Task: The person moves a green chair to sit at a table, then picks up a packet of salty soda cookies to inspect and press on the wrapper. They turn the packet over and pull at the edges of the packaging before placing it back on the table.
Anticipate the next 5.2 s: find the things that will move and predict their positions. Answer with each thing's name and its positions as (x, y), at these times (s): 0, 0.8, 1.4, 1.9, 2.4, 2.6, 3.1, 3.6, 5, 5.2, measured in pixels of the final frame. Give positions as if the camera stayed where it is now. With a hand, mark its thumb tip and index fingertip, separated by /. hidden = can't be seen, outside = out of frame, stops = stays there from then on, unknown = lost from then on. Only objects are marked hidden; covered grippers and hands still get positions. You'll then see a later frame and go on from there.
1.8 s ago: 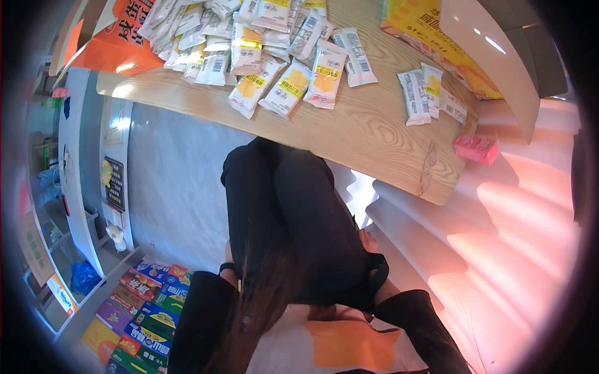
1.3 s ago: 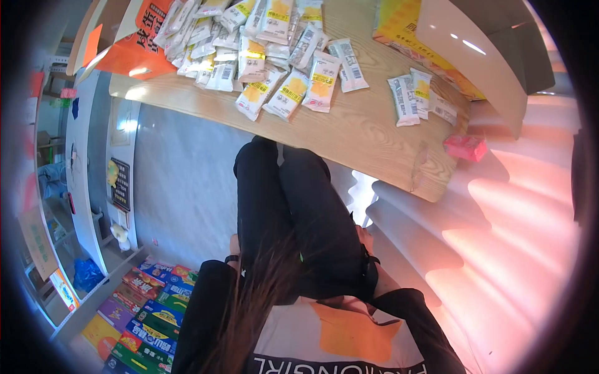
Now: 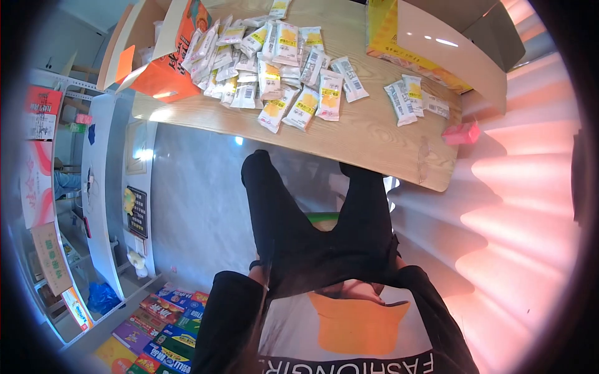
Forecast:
green chair with wooden backrest: (323, 221) (319, 216) (306, 216) (329, 221) (350, 225) stops
white and yellow soda cookie packet: (401, 103) (401, 103) (401, 103) (401, 103) (401, 103) (401, 103) (401, 103) (401, 103) (385, 98) (389, 106)
right hand: (384, 239)/(385, 234) (386, 241)/(387, 235) (373, 234)/(374, 227) (364, 229)/(364, 223) (404, 218)/(401, 214) (398, 228)/(395, 224) (442, 114)/(444, 103) (434, 104)/(439, 98) (380, 102)/(400, 84) (395, 160)/(415, 159)

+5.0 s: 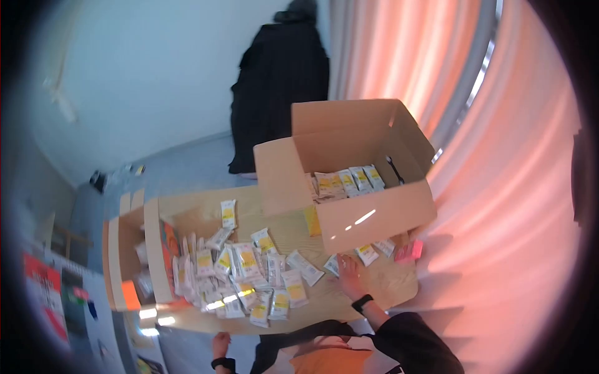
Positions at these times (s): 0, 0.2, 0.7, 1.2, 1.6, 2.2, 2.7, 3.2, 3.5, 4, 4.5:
green chair with wooden backrest: (357, 347) (357, 347) (348, 371) (339, 369) (329, 358) (329, 355) (328, 355) (325, 355) (324, 354) (325, 354) (329, 361)
left hand: (227, 337)/(229, 338) (222, 333)/(223, 334) (208, 326)/(208, 328) (209, 323)/(207, 327) (224, 333)/(222, 331) (289, 358)/(290, 346) (293, 347)/(289, 343) stops
right hand: (332, 279)/(342, 259) (360, 311)/(375, 302) outside (299, 367)/(304, 371) (285, 344)/(290, 349) (308, 364)/(310, 362) (396, 352)/(397, 351) (361, 338)/(362, 330) stops

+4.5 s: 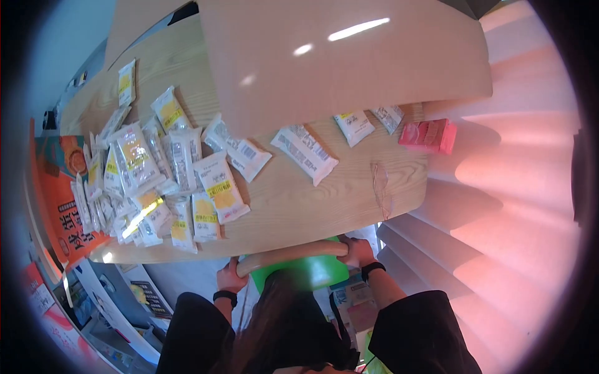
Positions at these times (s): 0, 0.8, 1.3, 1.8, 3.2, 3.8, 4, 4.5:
green chair with wooden backrest: (299, 266) (298, 264) (297, 264) (296, 263) (294, 259) (295, 260) (295, 261) (288, 246)

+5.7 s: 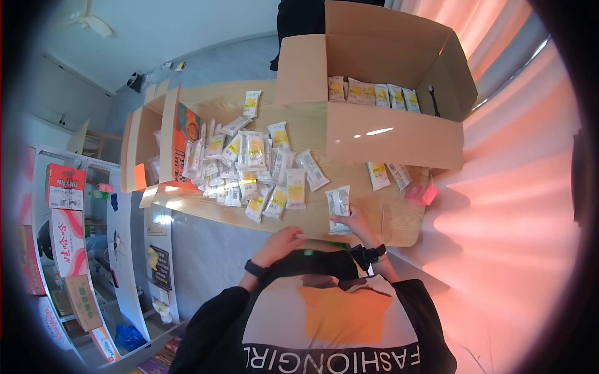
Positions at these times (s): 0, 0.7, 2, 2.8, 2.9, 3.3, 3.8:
white and yellow soda cookie packet: (339, 209) (295, 215) (296, 218) (309, 242) (302, 238) (303, 237) (298, 225)
left hand: (302, 239)/(297, 235) (285, 235)/(293, 238) (286, 227)/(299, 229) (302, 226)/(306, 226) (298, 227)/(297, 226) (301, 227)/(300, 225) (294, 227)/(297, 221)
right hand: (333, 218)/(337, 210) (294, 233)/(292, 231) (294, 228)/(293, 234) (302, 237)/(305, 229) (296, 239)/(300, 228) (306, 225)/(308, 219) (297, 228)/(297, 219)

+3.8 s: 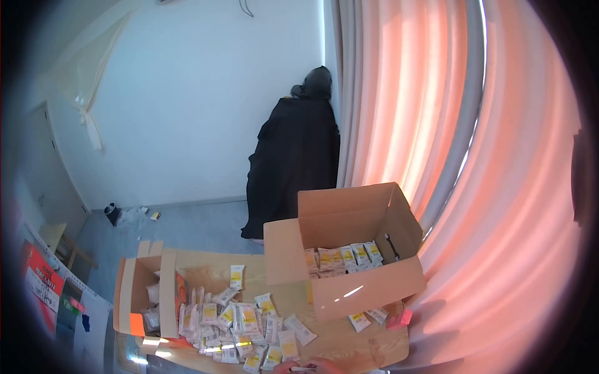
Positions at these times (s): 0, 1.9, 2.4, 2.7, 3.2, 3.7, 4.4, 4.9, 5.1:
white and yellow soda cookie packet: (303, 369) (304, 359) (304, 371) (304, 371) outside (289, 372) (298, 369) stops
left hand: (300, 371)/(301, 368) (295, 364)/(293, 361) outside/(300, 372) (293, 370)/(297, 367) (300, 373)/(302, 370) (288, 372)/(291, 365) (292, 367)/(295, 365) outside/(298, 366) outside/(298, 372)

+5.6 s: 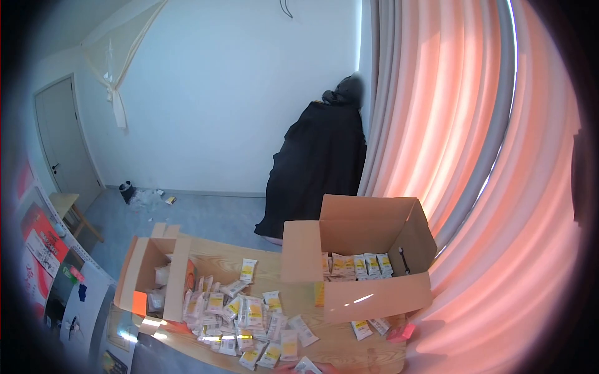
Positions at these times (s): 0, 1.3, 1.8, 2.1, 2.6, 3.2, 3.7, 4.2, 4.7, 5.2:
white and yellow soda cookie packet: (307, 367) (309, 365) (316, 363) (318, 360) (343, 360) (354, 360) (339, 358) (313, 360) (272, 348) (276, 345)
left hand: (295, 373)/(304, 368) (296, 371)/(300, 370) outside (305, 373)/outside (330, 373)/outside (339, 371)/outside (325, 372)/(324, 373) outside (277, 358)/(273, 358) (278, 355)/(270, 356)
right hand: (307, 373)/(304, 369) outside/(298, 372) (314, 373)/(309, 367) (317, 373)/(309, 372) outside (350, 372)/outside outside/(330, 373) outside (326, 361)/(336, 347) (330, 351)/(334, 341)

